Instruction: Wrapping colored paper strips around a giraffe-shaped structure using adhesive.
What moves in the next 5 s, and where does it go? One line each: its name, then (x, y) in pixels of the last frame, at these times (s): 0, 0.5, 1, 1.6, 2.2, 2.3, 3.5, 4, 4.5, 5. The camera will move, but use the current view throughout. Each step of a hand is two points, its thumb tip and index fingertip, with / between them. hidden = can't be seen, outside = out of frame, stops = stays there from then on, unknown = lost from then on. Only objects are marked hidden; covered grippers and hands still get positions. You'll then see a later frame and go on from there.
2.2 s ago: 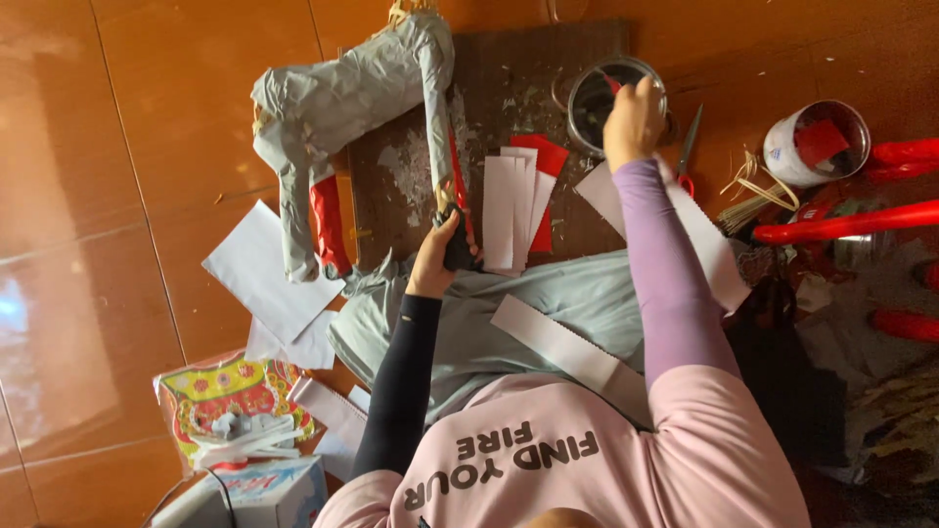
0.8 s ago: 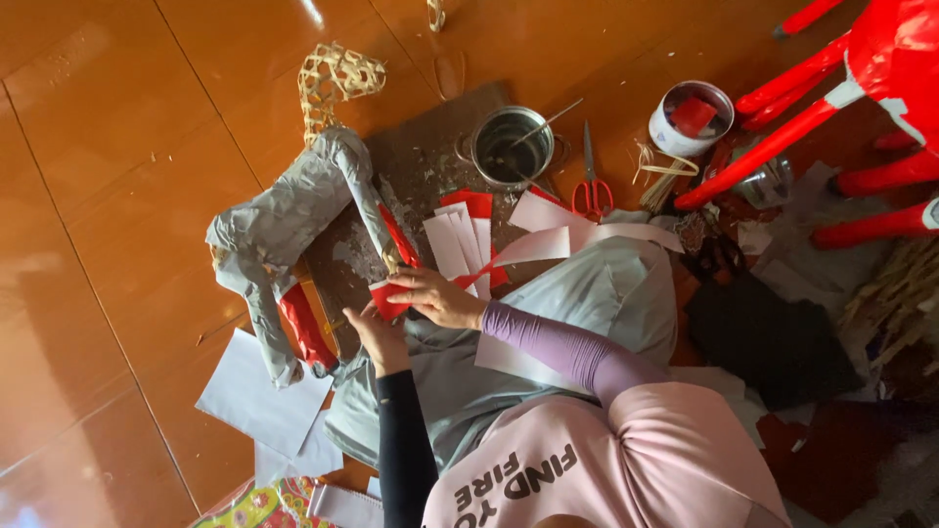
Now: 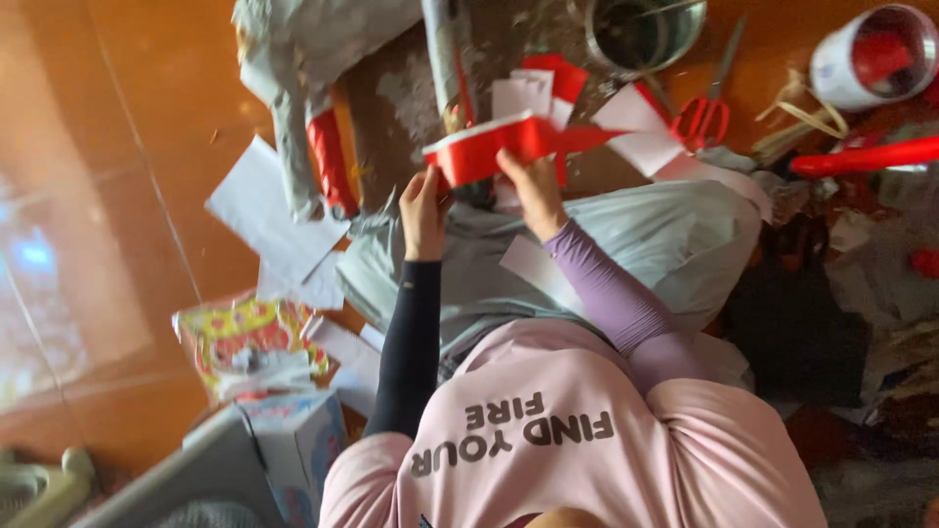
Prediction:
paper-covered bamboo giraffe figure: (345, 22) (345, 22) (329, 65) (320, 59) (321, 54) (320, 54) (341, 53) (339, 53) (335, 44) (341, 36)
long red paper strip with white back: (550, 138) (539, 134) (530, 141) (545, 148) (413, 128) (396, 136) (503, 78) (507, 91) (494, 98) (470, 107)
left hand: (429, 169)/(438, 178) (434, 174)/(443, 180) (467, 162)/(438, 143) (470, 172)/(435, 146) (434, 169)/(383, 138) (418, 166)/(364, 139) (475, 148)/(443, 130) (472, 162)/(442, 142) (488, 183)/(426, 122) (403, 155)/(410, 166)
right hand: (504, 151)/(500, 150) (498, 150)/(493, 150) (490, 154)/(489, 144) (438, 147)/(441, 165) (440, 138)/(433, 140) (438, 137)/(433, 141) (490, 136)/(476, 137) (468, 146)/(464, 139) (444, 119)/(435, 129) (440, 126)/(439, 141)

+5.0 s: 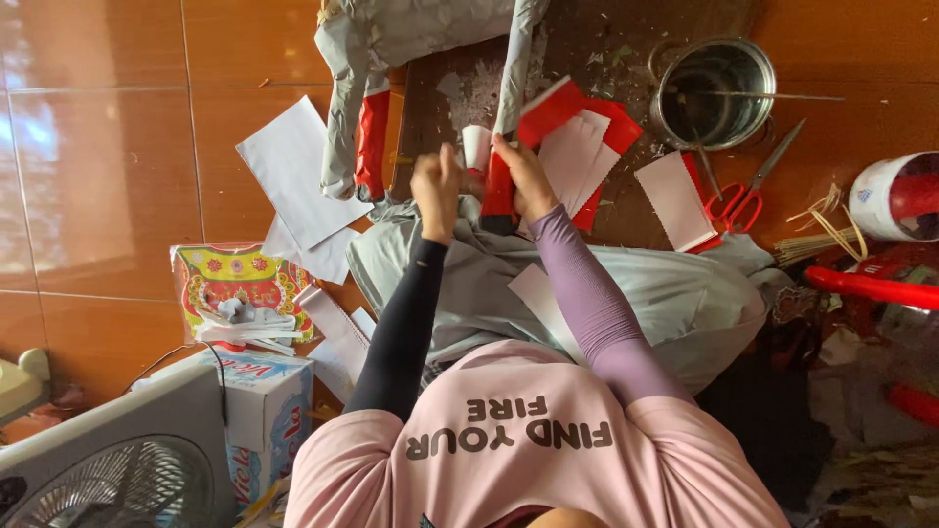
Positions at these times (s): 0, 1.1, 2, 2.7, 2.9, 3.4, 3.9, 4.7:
paper-covered bamboo giraffe figure: (433, 22) (410, 17) (414, 1) outside outside outside stops
long red paper strip with white back: (531, 125) (551, 103) (444, 77) (519, 86) (507, 84) (509, 82) (505, 83) (486, 103)
left hand: (450, 150)/(452, 162) (506, 146)/(481, 119) (473, 71)/(424, 12) (520, 128)/(488, 90) (518, 126)/(492, 100) (518, 128)/(485, 86) (516, 132)/(481, 89) (524, 149)/(475, 76)
right hand: (498, 134)/(491, 147) (519, 148)/(506, 157) (470, 131)/(520, 83) (551, 126)/(539, 159) (528, 108)/(517, 109) (546, 114)/(546, 79) (530, 131)/(529, 102) (502, 80)/(494, 91)

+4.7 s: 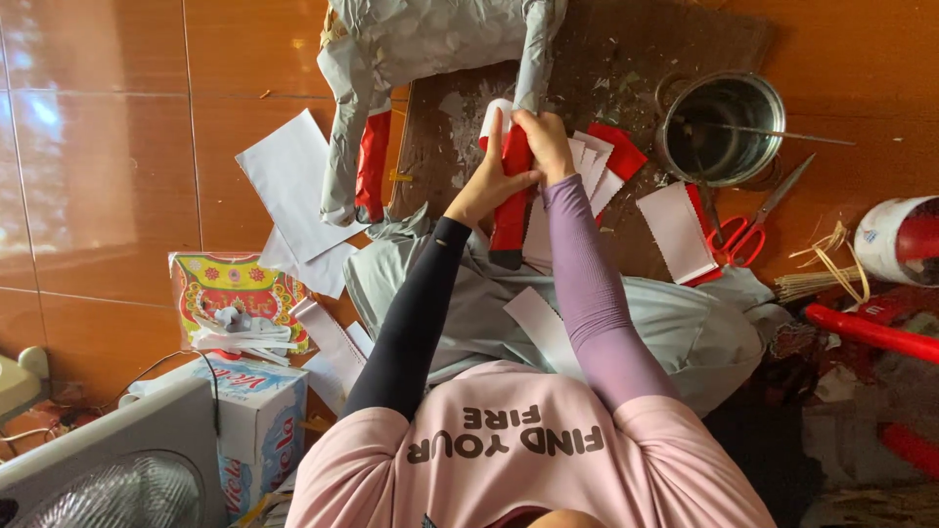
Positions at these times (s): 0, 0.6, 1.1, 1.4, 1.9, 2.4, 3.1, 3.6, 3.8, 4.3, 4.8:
paper-covered bamboo giraffe figure: (437, 35) (427, 34) (430, 17) (445, 24) (437, 34) (446, 44) (452, 49) (446, 34) (448, 40) (441, 29) (442, 27)
long red paper strip with white back: (503, 132) (552, 47) (522, 103) (505, 83) (534, 103) (534, 107) (536, 106) (549, 102) (559, 99) (546, 94) (558, 86)
long-handled glue brush: (707, 202) (707, 202) (707, 202) (707, 202) (671, 161) (650, 136) (600, 83) (809, 115) stops
left hand: (539, 175)/(494, 107) (548, 87)/(512, 10) (530, 113)/(501, 74) (546, 134)/(520, 60) (531, 75)/(532, 33) (525, 71)/(530, 57) (533, 111)/(533, 64) (539, 67)/(536, 37) (529, 61)/(539, 46) (545, 94)/(519, 62) (556, 92)/(516, 68)
right hand: (518, 111)/(510, 121) (531, 106)/(528, 110) (542, 95)/(533, 91) (526, 76)/(517, 78) (673, 176)/(695, 157) (659, 195)/(652, 182) (622, 140)/(622, 120) (582, 144)/(568, 142) (554, 108)/(553, 111) (568, 109)/(559, 113) (572, 93)/(570, 108)

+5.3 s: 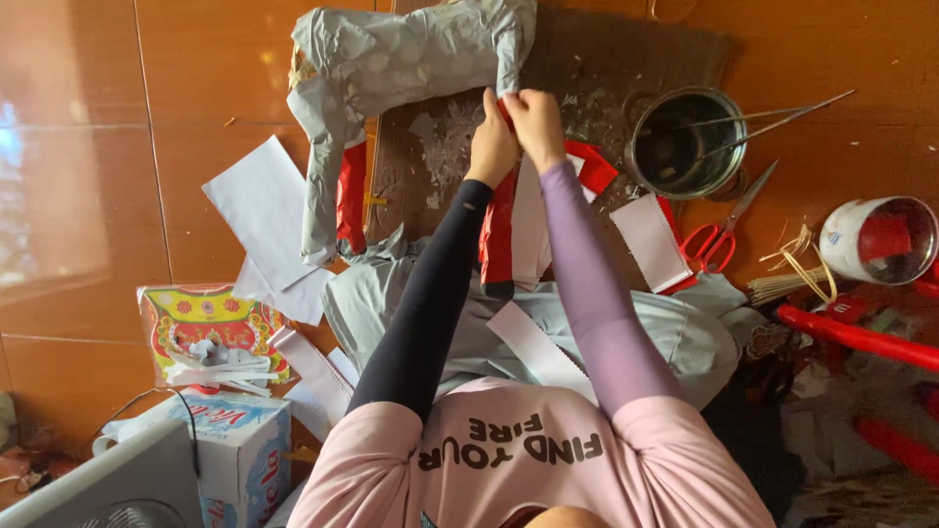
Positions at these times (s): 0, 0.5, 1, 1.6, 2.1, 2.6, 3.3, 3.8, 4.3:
paper-covered bamboo giraffe figure: (411, 56) (411, 62) (411, 72) (389, 135) (394, 127) (481, 137) (481, 183) stops
long red paper strip with white back: (506, 139) (504, 202) (499, 186) (487, 210) (511, 172) (597, 156) (685, 117) stops
white paper sheet: (279, 293) (279, 293) (279, 293) (279, 293) (279, 293) (279, 293) (279, 293) (345, 297) (282, 294)
left hand: (509, 121)/(483, 94) (532, 110)/(483, 63) (500, 86)/(508, 83) (438, 187)/(391, 151) (342, 225)/(353, 210) (438, 235)/(444, 211) (335, 302)/(342, 280) (318, 311)/(316, 312) (263, 309)/(263, 310)
right hand: (509, 97)/(514, 117) (517, 105)/(500, 99) (510, 233)/(480, 235) (485, 273)/(483, 248) (536, 241)/(523, 231) (659, 278)/(645, 259) (426, 424)/(412, 411) (414, 428)/(403, 417) (401, 415)/(388, 399)

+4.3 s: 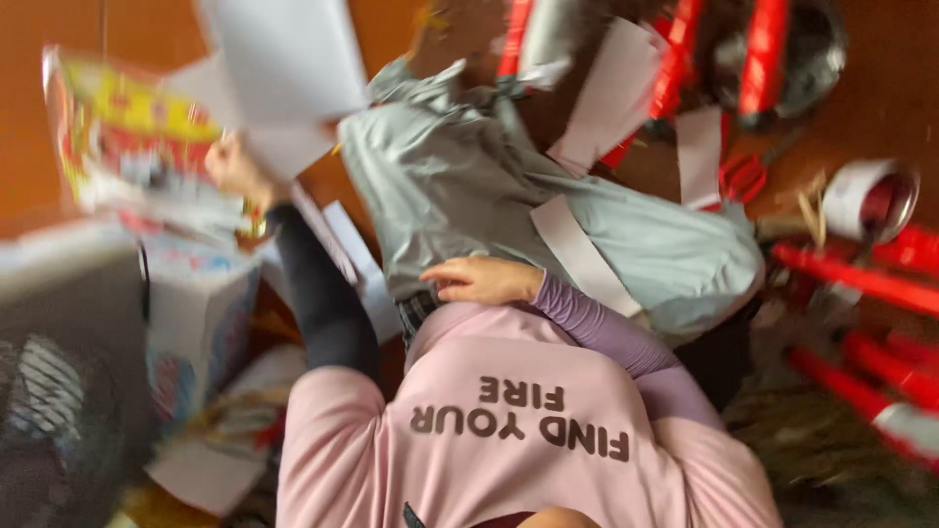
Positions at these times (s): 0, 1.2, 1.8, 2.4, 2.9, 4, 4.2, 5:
white paper sheet: (257, 120) outside outside (708, 192) (695, 133) (599, 59) (586, 57) (587, 2)
black paper sheet: hidden (767, 308) (747, 325) (763, 121) (718, 106) (578, 81) (566, 86) (608, 27)
left hand: (231, 135)/(229, 136) (499, 21)/outside outside (676, 160)/(687, 147) (656, 109)/(662, 103) (552, 57)/(569, 62) (549, 50)/(563, 52) (590, 43)/(586, 34)
right hand: (442, 293)/(422, 274) (748, 267)/(773, 275) (753, 295)/(757, 299) (704, 175)/(722, 153) (730, 157)/(724, 140) (637, 83)/(644, 57) (649, 101)/(686, 40) (631, 11)/(643, 17)

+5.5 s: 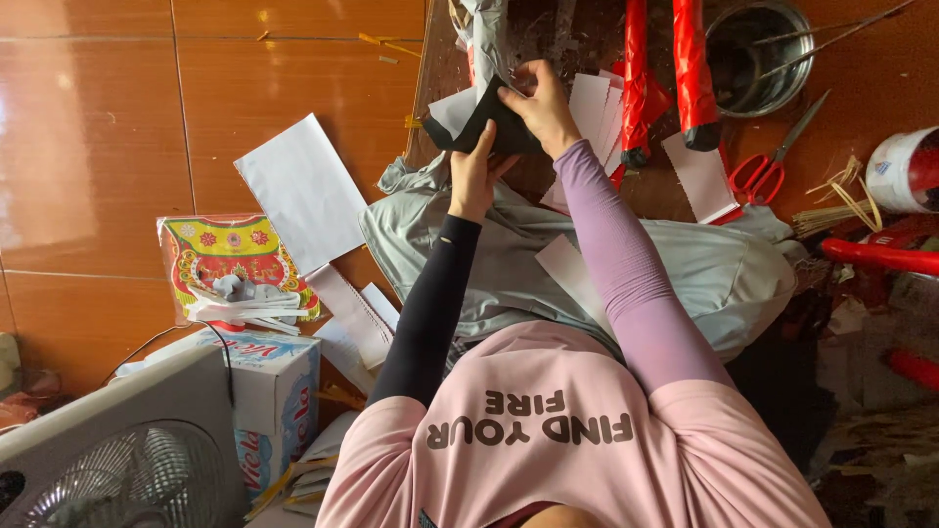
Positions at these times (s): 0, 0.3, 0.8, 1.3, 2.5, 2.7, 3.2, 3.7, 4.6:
paper-covered bamboo giraffe figure: (543, 22) (544, 27) (538, 30) (539, 34) (527, 42) (524, 44) (530, 40) (533, 41) (522, 51)
long red paper strip with white back: (693, 62) (693, 62) (699, 68) (708, 65) (706, 64) (709, 62) (715, 62) (712, 67) (696, 69)
white paper sheet: (455, 111) (454, 110) (472, 110) hidden (560, 125) (541, 114) hidden hidden hidden
black paper sheet: (491, 125) (500, 122) (505, 133) (516, 144) (514, 150) (512, 152) (510, 155) (507, 159) (497, 151)
left hand: (489, 124)/(495, 118) (489, 117)/(491, 110) (489, 107)/(488, 108) (509, 105)/(501, 91) (517, 125)/(509, 109) (506, 113)/(512, 104) (498, 114)/(516, 112) (497, 117)/(515, 102) (506, 124)/(508, 113)
right hand: (500, 88)/(516, 77) (492, 77)/(499, 59) (486, 86)/(499, 69) (490, 95)/(527, 60) (531, 118)/(546, 102) (517, 106)/(529, 84) (487, 92)/(513, 41) (460, 90)/(496, 26) (510, 148)/(517, 107)

